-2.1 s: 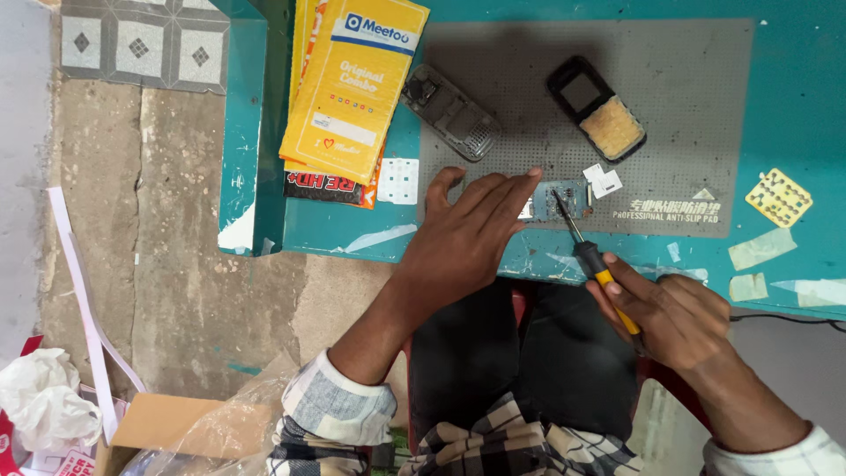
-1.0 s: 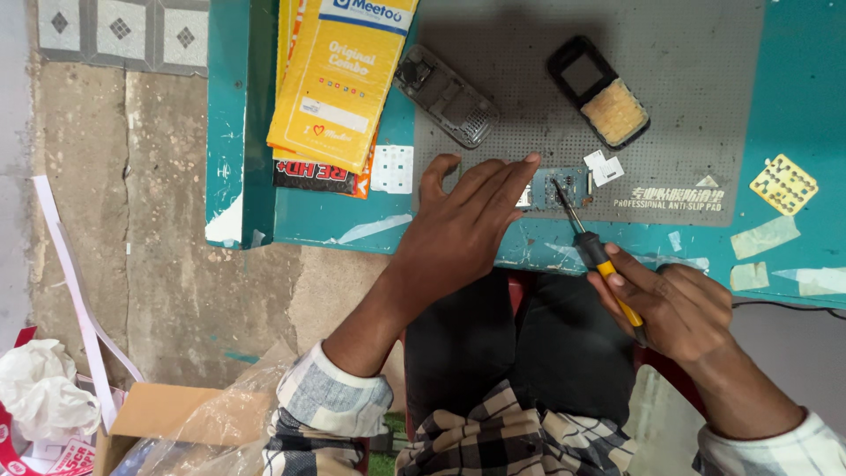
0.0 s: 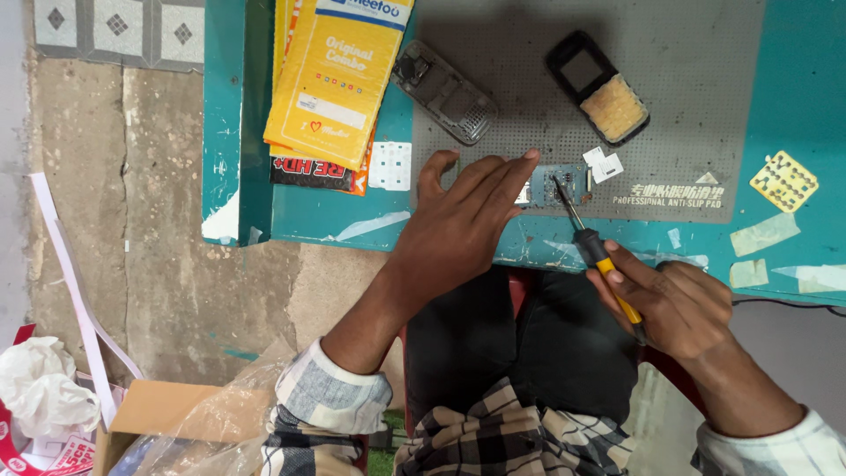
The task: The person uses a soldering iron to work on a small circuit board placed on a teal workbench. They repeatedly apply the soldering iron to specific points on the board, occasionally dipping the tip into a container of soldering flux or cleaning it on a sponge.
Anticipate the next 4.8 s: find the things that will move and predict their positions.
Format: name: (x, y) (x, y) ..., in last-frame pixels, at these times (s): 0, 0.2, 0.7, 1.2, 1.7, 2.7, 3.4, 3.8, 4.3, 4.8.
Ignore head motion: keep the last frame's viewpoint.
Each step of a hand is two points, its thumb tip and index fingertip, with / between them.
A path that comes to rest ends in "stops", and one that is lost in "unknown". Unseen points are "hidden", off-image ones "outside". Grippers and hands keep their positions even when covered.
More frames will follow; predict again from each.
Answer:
right hand: (599, 270)/(631, 285) (596, 267)/(631, 283) (597, 266)/(633, 284) (598, 266)/(634, 282) (597, 267)/(634, 281) (594, 267)/(631, 288) (598, 270)/(631, 287) (598, 270)/(628, 283) (594, 261)/(625, 280) (588, 253)/(612, 258)

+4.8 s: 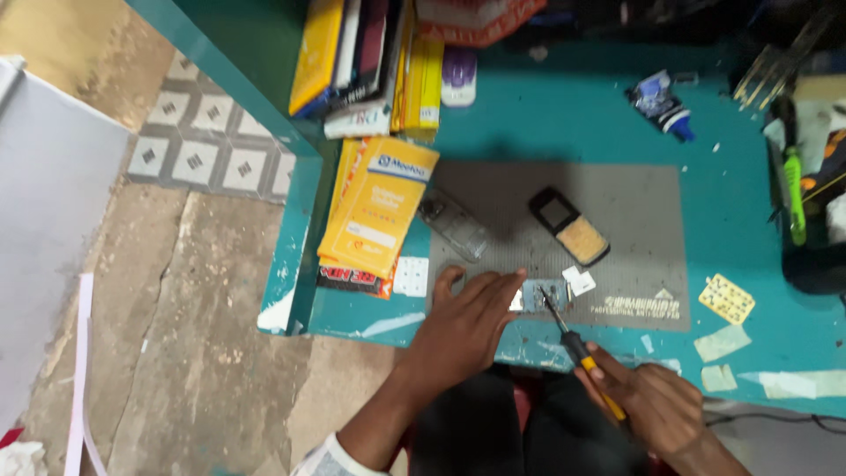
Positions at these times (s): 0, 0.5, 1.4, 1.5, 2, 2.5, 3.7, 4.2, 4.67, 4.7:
right hand: (584, 362)/(605, 366) (583, 367)/(601, 366) (590, 370)/(618, 385) (591, 371)/(618, 384) (591, 373)/(621, 389) (590, 375)/(619, 386) (590, 376)/(620, 384) (591, 374)/(620, 382) (592, 375)/(624, 392) (592, 374)/(624, 392)

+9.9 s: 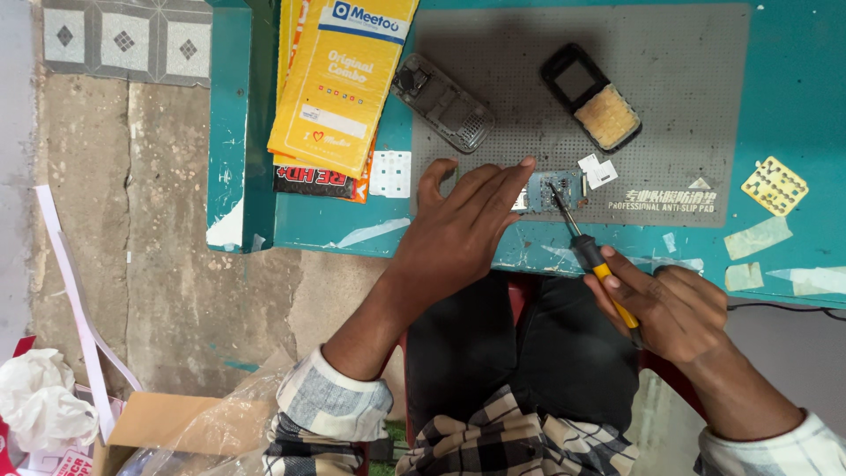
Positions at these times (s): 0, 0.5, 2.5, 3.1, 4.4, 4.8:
soldering iron with yellow and grey handle: (595, 263) (590, 257) (597, 245) (595, 254) (604, 267) (602, 267)
left hand: (518, 217)/(523, 159) (513, 217)/(523, 164) outside (508, 226)/(511, 195) (505, 228)/(504, 197) (505, 229)/(498, 199)
right hand: (593, 273)/(624, 283) (597, 266)/(610, 263) (602, 251)/(624, 272) (594, 264)/(621, 272) (607, 283)/(636, 299) (600, 285)/(633, 295)

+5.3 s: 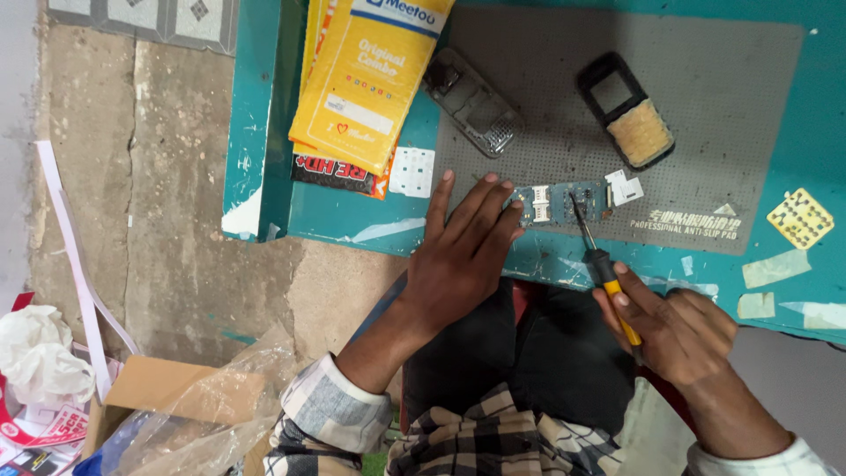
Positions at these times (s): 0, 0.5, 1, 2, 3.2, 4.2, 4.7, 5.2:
soldering iron with yellow and grey handle: (607, 278) (609, 279) (612, 276) (611, 275) (609, 274) (570, 273) stops
right hand: (603, 292)/(635, 306) (607, 293)/(639, 308) (611, 292)/(643, 310) (608, 292)/(641, 308) (606, 286)/(639, 298) (562, 285)/(588, 290) (554, 311)/(562, 310) (556, 287)/(586, 286)

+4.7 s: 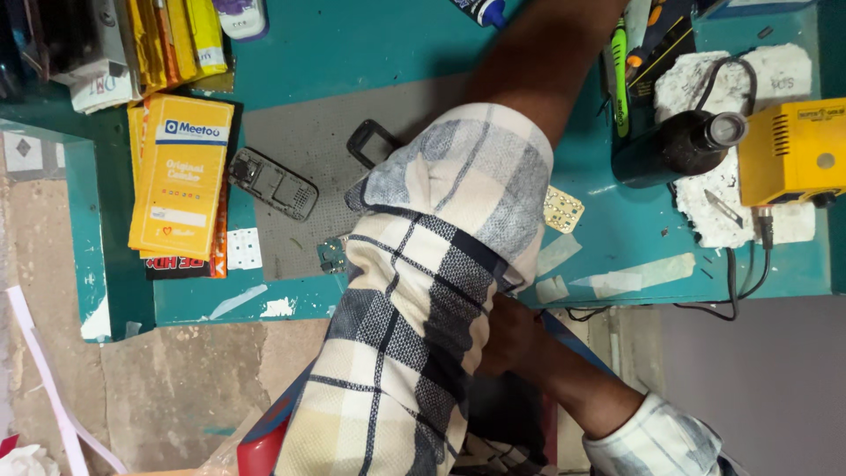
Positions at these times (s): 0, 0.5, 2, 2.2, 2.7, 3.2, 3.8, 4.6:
small square tub of amber flux: hidden hidden (496, 108) (492, 111) (493, 106) (493, 107) (486, 126) (486, 126)
square plastic lid with blue top and white underside: hidden hidden (494, 81) (489, 83) (489, 79) (487, 77) (460, 70) (460, 70)
right hand: (464, 333)/(470, 330) (422, 313)/(432, 307) (440, 301)/(450, 296) (441, 301)/(444, 292) (440, 300)/(449, 297) (438, 298)/(449, 295) (437, 297)/(447, 295) (435, 306)/(440, 300)

